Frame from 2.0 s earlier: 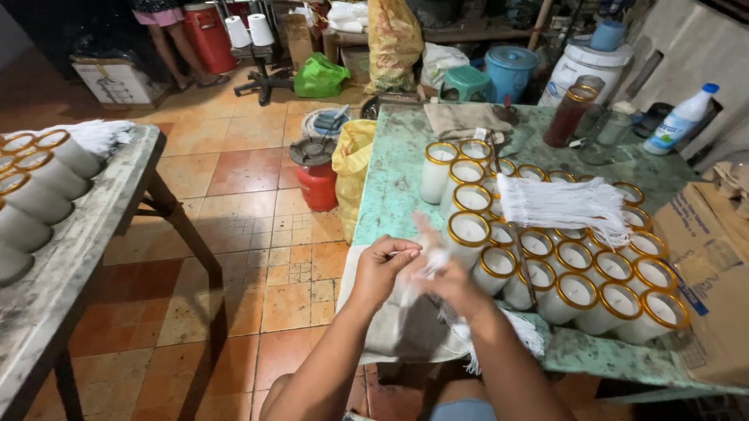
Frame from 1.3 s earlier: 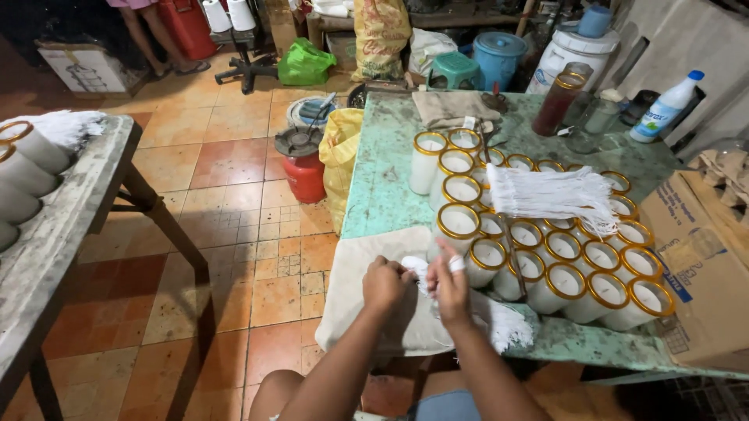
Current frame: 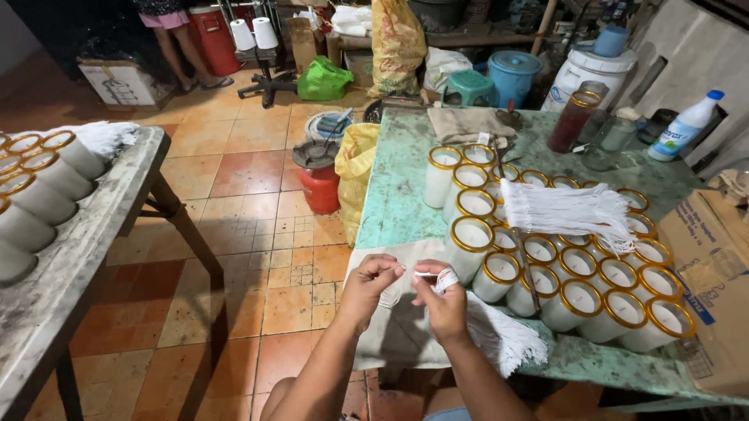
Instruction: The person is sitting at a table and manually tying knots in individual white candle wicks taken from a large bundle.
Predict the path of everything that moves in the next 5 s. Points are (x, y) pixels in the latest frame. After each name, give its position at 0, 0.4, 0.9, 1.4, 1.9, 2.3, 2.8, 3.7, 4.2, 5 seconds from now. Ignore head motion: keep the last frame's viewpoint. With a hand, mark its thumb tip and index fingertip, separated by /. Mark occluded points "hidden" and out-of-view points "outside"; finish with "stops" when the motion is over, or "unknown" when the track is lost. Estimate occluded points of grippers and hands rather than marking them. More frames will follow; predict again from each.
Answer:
small bunch of knotted white wicks: (446, 281) (444, 280) (438, 279) (458, 290) (494, 281) (461, 290) (455, 330) (454, 332) (459, 333) (431, 277)
single white candle wick: (407, 274) (398, 290) (391, 293) (373, 259) (366, 239) (439, 304) (400, 295) (407, 298) (411, 298) (401, 278)
left hand: (403, 270)/(401, 267) (407, 274)/(405, 271) (400, 274)/(398, 270) (286, 253)/(289, 256) (365, 221)/(379, 226) (445, 289)/(464, 286) (343, 287)/(343, 286) (359, 291)/(358, 289) (367, 292)/(362, 288) (392, 266)/(404, 258)
right hand: (416, 277)/(417, 269) (411, 277)/(414, 272) (405, 279)/(408, 271) (468, 257)/(459, 252) (471, 271)/(470, 269) (437, 292)/(435, 292) (478, 293)/(478, 294) (481, 292)/(479, 291) (487, 295)/(484, 294) (406, 282)/(407, 282)

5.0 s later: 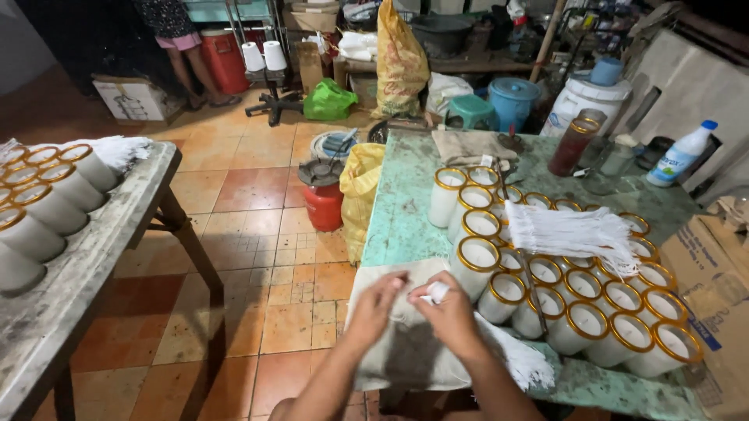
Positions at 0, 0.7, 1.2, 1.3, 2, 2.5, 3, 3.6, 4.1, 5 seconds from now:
small bunch of knotted white wicks: (437, 292) (417, 321) (437, 277) (438, 276) (430, 292) (426, 302) (540, 293) (454, 313) (449, 314) (455, 308)
single white candle wick: (407, 292) (400, 298) (404, 273) (408, 275) (415, 274) (409, 285) hidden hidden hidden hidden
single white candle wick: hidden hidden hidden hidden hidden hidden (436, 275) (438, 271) (382, 268) (400, 280)
left hand: (400, 280)/(410, 273) (415, 297)/(415, 298) (402, 275)/(402, 272) (405, 277)/(404, 276) (407, 277)/(407, 277) (420, 284)/(421, 277) (430, 267)/(435, 261) (428, 258)/(436, 258) (381, 239)/(383, 242) (360, 270)/(361, 277)
right hand: (412, 297)/(413, 297) (411, 293)/(397, 294) (412, 277)/(411, 280) (415, 274)/(415, 281) (432, 264)/(425, 269) (401, 322)/(402, 325) (518, 281)/(550, 250) (433, 314)/(427, 303) (430, 313)/(427, 302) (443, 275)/(446, 284)

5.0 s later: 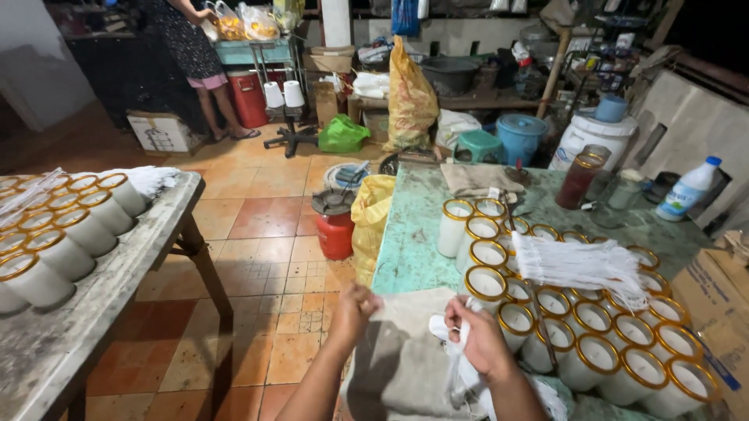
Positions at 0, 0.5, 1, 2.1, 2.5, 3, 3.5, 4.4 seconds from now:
small bunch of knotted white wicks: (463, 336) (458, 362) (463, 384) (458, 383) (516, 336) (447, 330) (424, 372) (452, 331)
single white candle wick: (410, 306) (430, 323) (414, 345) (417, 345) (422, 323) (420, 328) (422, 351) (426, 335)
left hand: (371, 296)/(372, 302) (415, 320)/(415, 329) (356, 323)/(357, 323) (372, 334)/(368, 333) (364, 325)/(357, 324) (417, 328)/(419, 323) (419, 341)/(425, 341) (425, 337)/(423, 337)
right hand: (452, 301)/(455, 311) (450, 320)/(448, 319) (495, 343)/(496, 348) (491, 344)/(492, 352) (504, 319)/(502, 321) (420, 330)/(420, 331) (422, 339)/(421, 354) (430, 331)/(430, 340)

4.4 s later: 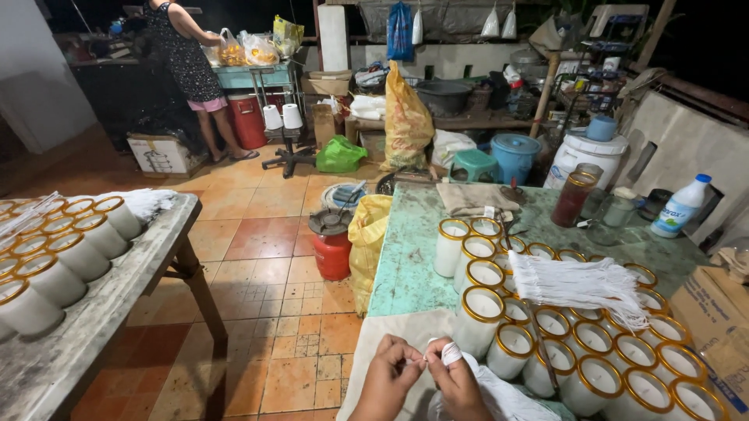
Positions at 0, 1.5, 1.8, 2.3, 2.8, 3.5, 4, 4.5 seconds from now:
small bunch of knotted white wicks: (451, 354) (526, 369) (538, 371) (468, 376) (461, 377) (466, 380) (453, 369) (452, 379)
single white candle wick: hidden hidden hidden hidden (425, 354) (327, 295) (431, 346) (433, 343)
left hand: (423, 361)/(421, 362) (429, 345)/(430, 342) (423, 352)/(427, 351) (425, 344)/(427, 349) (421, 345)/(422, 345) (315, 289)/(327, 294) (427, 331)/(431, 330) (428, 337)/(429, 335)
right hand: (428, 355)/(428, 364) (561, 332)/(555, 312) (508, 356)/(539, 336) (445, 371)/(444, 368) (440, 377)/(440, 361) (444, 375)/(444, 361) (439, 349)/(432, 339) (442, 345)/(435, 342)

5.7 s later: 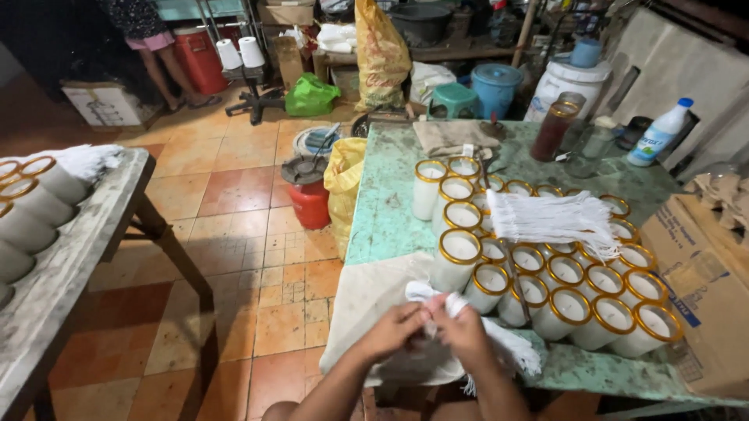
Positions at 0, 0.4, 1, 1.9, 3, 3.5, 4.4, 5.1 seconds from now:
small bunch of knotted white wicks: (453, 306) (450, 349) (450, 354) (449, 353) (496, 293) (437, 295) (431, 291) (423, 312)
single white candle wick: (428, 318) (392, 322) (420, 323) (400, 321) (403, 296) (403, 291) (400, 287) (406, 293)
left hand: (426, 310)/(437, 314) (327, 309)/(325, 315) (389, 332)/(392, 327) (358, 320)/(356, 320) (340, 305)/(340, 305) (401, 298)/(400, 296) (393, 290)/(392, 287) (399, 292)/(398, 294)
right hand: (436, 312)/(431, 306) (476, 308)/(478, 314) (478, 309)/(474, 301) (481, 310)/(475, 300) (462, 287)/(469, 287) (407, 295)/(406, 296) (408, 288)/(404, 291) (420, 283)/(414, 287)

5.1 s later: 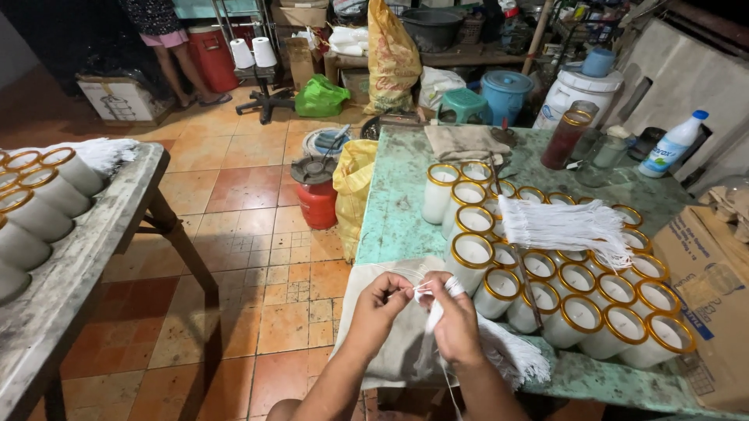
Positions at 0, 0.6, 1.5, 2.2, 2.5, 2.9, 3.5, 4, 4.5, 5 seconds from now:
small bunch of knotted white wicks: (437, 311) (452, 327) (474, 304) (463, 334) (464, 353) (464, 358) (465, 359) (516, 338) (446, 318) (434, 345)
single white candle wick: hidden hidden (432, 292) (433, 323) (407, 320) (405, 324) (418, 326) (421, 316) stops
left hand: (413, 290)/(412, 292) (422, 288)/(423, 282) (431, 286)/(430, 289) (413, 321)/(415, 329) (362, 313)/(358, 324) (351, 314)/(352, 315) (370, 331)/(372, 330) (355, 314)/(352, 312) (426, 313)/(431, 300) (418, 319)/(416, 320)
right hand: (434, 282)/(428, 286) (463, 306)/(455, 297) (448, 300)/(450, 278) (469, 300)/(461, 301) (488, 317)/(471, 308) (501, 323)/(497, 327) (501, 323)/(497, 328) (506, 317)/(505, 319) (420, 315)/(422, 316) (425, 314)/(420, 312)

